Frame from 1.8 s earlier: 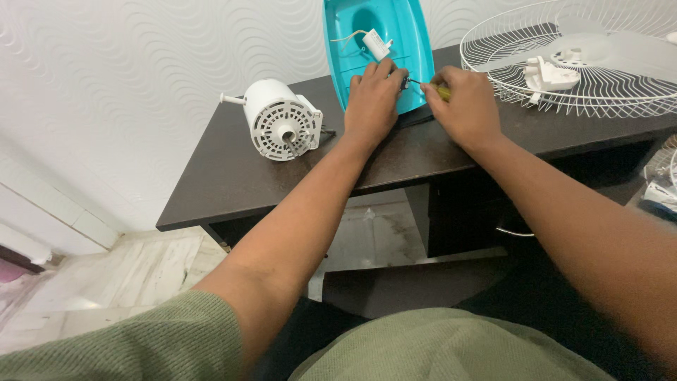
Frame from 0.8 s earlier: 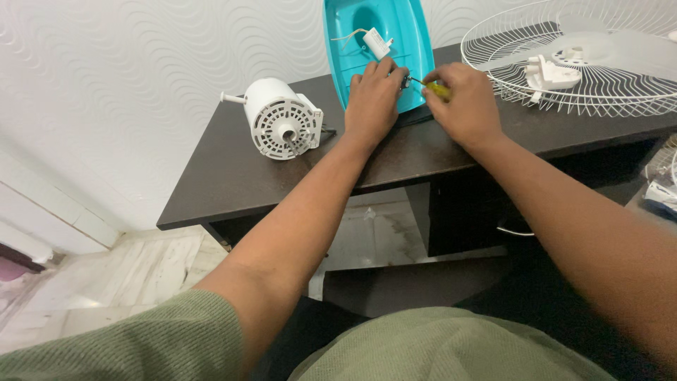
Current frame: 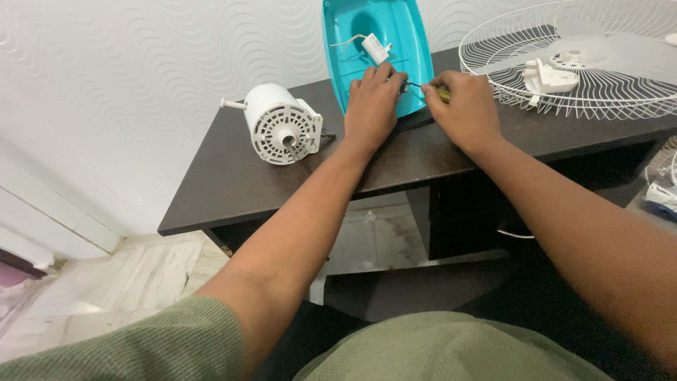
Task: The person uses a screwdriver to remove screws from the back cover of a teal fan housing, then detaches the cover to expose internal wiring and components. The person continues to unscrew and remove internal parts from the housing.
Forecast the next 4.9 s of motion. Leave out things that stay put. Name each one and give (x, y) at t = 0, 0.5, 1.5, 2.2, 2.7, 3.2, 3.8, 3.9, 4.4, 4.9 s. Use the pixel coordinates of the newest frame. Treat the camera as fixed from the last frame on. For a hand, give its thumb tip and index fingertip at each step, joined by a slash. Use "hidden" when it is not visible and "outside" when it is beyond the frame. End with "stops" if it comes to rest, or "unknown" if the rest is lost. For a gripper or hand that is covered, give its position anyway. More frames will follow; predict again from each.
yellow-handled screwdriver: (436, 92) (433, 93) (430, 92) (435, 91) (437, 93) (436, 93) (438, 92) (438, 92) (441, 91) (449, 85)
right hand: (423, 89)/(432, 86) (423, 95)/(429, 88) (424, 98)/(426, 88) (424, 89)/(432, 86) (425, 90)/(432, 87) (426, 92)/(431, 87) (428, 92)/(437, 86) (429, 92)/(437, 86) (430, 89)/(439, 84) (437, 78)/(444, 75)

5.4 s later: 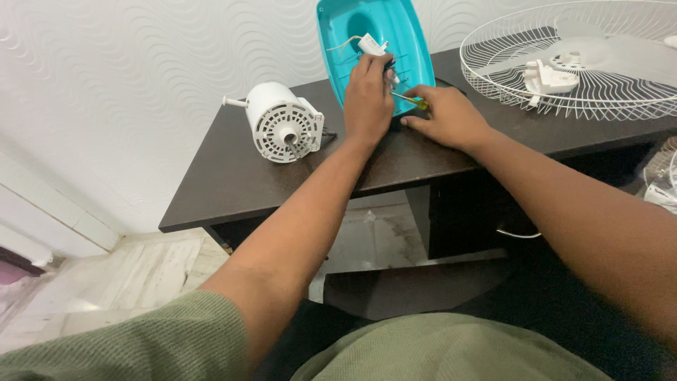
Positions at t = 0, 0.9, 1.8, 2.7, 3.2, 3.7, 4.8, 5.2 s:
yellow-handled screwdriver: (415, 102) (409, 111) (411, 109) (448, 83) (445, 84) (426, 87) (418, 35) (414, 37)
black push-button switch block: (390, 72) (387, 73) (388, 75) (406, 86) (405, 91) (392, 103) stops
left hand: (389, 72)/(390, 57) (386, 70)/(387, 57) (386, 70)/(387, 57) (410, 100)/(405, 74) (401, 100)/(402, 90) (387, 81)/(385, 38) (375, 61)/(373, 41) (377, 60)/(375, 43)
right hand: (404, 123)/(406, 97) (399, 118)/(401, 106) (408, 114)/(409, 105) (447, 93)/(452, 88) (445, 94)/(451, 89) (423, 92)/(428, 83) (406, 38)/(416, 32) (401, 39)/(411, 33)

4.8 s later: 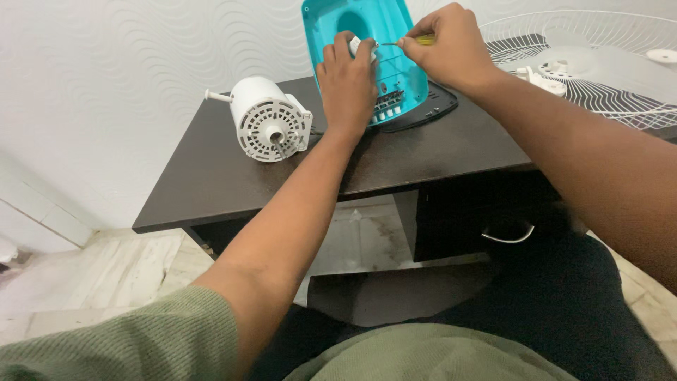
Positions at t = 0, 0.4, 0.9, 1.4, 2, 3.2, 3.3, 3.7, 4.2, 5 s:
yellow-handled screwdriver: (415, 41) (411, 43) (409, 41) (414, 45) (416, 44) (396, 54) (395, 52) (392, 51) (394, 55) (399, 51)
left hand: (372, 65)/(371, 45) (374, 64)/(372, 47) (376, 62)/(376, 46) (378, 63)/(377, 49) (382, 63)/(380, 48) (377, 71)/(380, 56) stops
right hand: (403, 44)/(413, 39) (399, 44)/(408, 39) (402, 45)/(409, 36) (405, 47)/(414, 39) (411, 49)/(419, 39) (397, 60)/(417, 52) (404, 56)/(415, 51) (395, 47)/(413, 46) (395, 56)/(419, 54) (399, 62)/(399, 49)

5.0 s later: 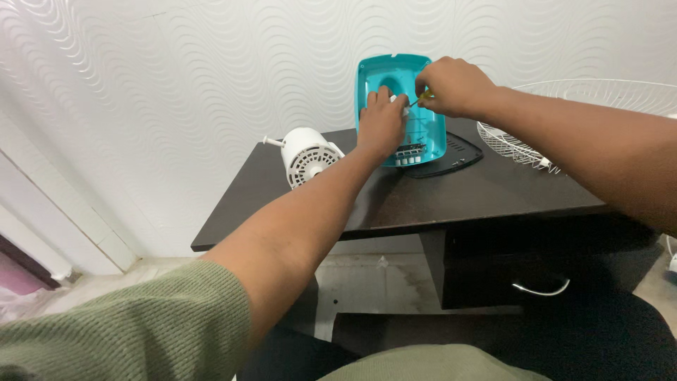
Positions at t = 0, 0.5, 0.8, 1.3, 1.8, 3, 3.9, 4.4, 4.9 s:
yellow-handled screwdriver: (422, 97) (426, 95) (423, 94) (422, 94) (423, 92) (427, 93) (456, 122) (459, 128) (458, 130)
white capacitor with wire: (395, 101) (392, 100) (392, 98) (392, 98) (391, 97) (392, 96) (409, 127) (431, 138) (430, 139)
left hand: (404, 117)/(406, 103) (403, 117)/(404, 103) (404, 116)/(403, 102) (404, 117)/(403, 102) (403, 114)/(402, 100) (402, 113)/(403, 99) (415, 143)/(420, 127) (437, 149)/(439, 122) (434, 150)/(436, 124)
right hand: (421, 106)/(422, 96) (423, 104)/(432, 92) (421, 106)/(429, 90) (417, 104)/(428, 89) (418, 96)/(433, 89) (422, 101)/(428, 89) (456, 128)/(452, 128) (441, 136)/(440, 135) (440, 142)/(442, 141)

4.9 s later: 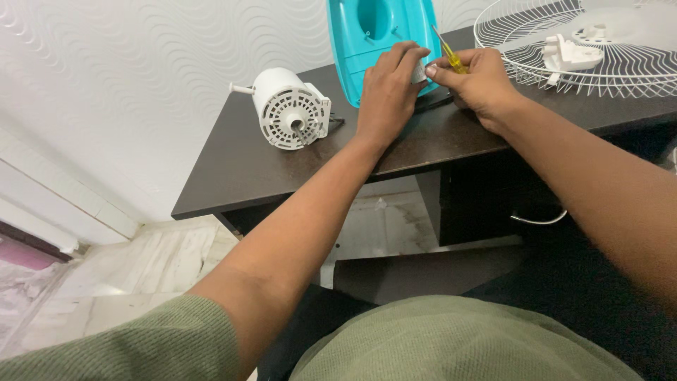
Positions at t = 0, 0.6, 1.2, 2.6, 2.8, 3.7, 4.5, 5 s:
yellow-handled screwdriver: (452, 57) (478, 46) (459, 63) (486, 40) (478, 49) (518, 27) (647, 16) (617, 13)
white capacitor with wire: (419, 72) (407, 61) (400, 56) (458, 53) (456, 63) (486, 29) (593, 44) (575, 39)
black push-button switch block: (398, 81) (398, 81) (398, 81) (398, 81) (398, 81) (415, 79) (425, 51) (415, 68)
left hand: (424, 84)/(426, 51) (408, 75)/(406, 38) (410, 70)/(397, 31) (401, 78)/(408, 38) (403, 76)/(405, 38) (405, 90)/(413, 74) (394, 79)/(412, 59) (400, 83)/(408, 57)
right hand: (432, 74)/(434, 73) (463, 51)/(464, 53) (460, 77)/(460, 68) (463, 42)/(469, 49) (462, 56)/(468, 61) (497, 23)/(494, 25) (625, 49)/(625, 44) (593, 44)/(601, 33)

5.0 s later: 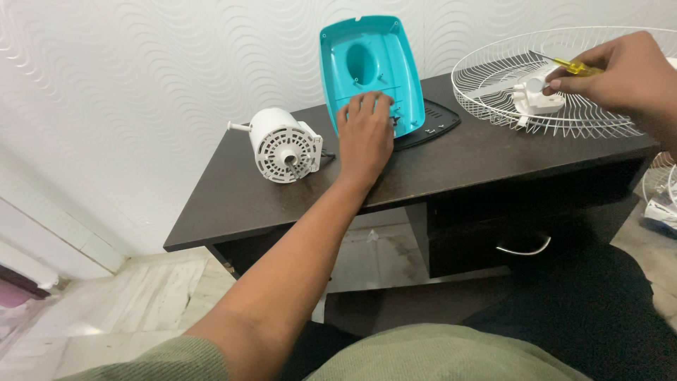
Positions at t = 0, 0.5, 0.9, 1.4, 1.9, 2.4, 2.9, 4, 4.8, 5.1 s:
yellow-handled screwdriver: (569, 66) (461, 94) (431, 97) (431, 102) (412, 139) (399, 102) (445, 94) (429, 215) (481, 132) (519, 112)
teal fan base housing: (371, 76) (371, 76) (369, 80) (351, 72) (354, 66) (376, 66) (349, 61) (340, 55) (331, 48) (359, 72)
white capacitor with wire: (536, 86) (445, 103) (428, 105) (436, 120) (436, 120) (436, 120) (436, 120) (459, 152) (541, 67) (591, 53)
black push-button switch block: (394, 121) (372, 120) (372, 120) (372, 120) (372, 120) (374, 117) (414, 104) (418, 170) hidden hidden
black vented cover plate: (434, 123) (434, 123) (434, 123) (434, 123) (434, 123) (434, 123) (434, 123) (384, 168) (453, 89) (501, 76)
left hand: (385, 123)/(391, 101) (357, 112)/(324, 74) (348, 119)/(340, 111) (341, 114)/(328, 104) (342, 108)/(328, 97) (352, 106)/(342, 94) (339, 106)/(318, 90) (333, 97)/(317, 85) (327, 91)/(308, 77) (345, 117)/(324, 97)
right hand: (552, 91)/(558, 81) (449, 106)/(455, 92) (437, 106)/(439, 95) (426, 113)/(428, 109) (403, 148)/(411, 137) (393, 115)/(393, 102) (435, 99)/(439, 90) (430, 212)/(423, 199) (490, 119)/(487, 105) (531, 109)/(532, 93)

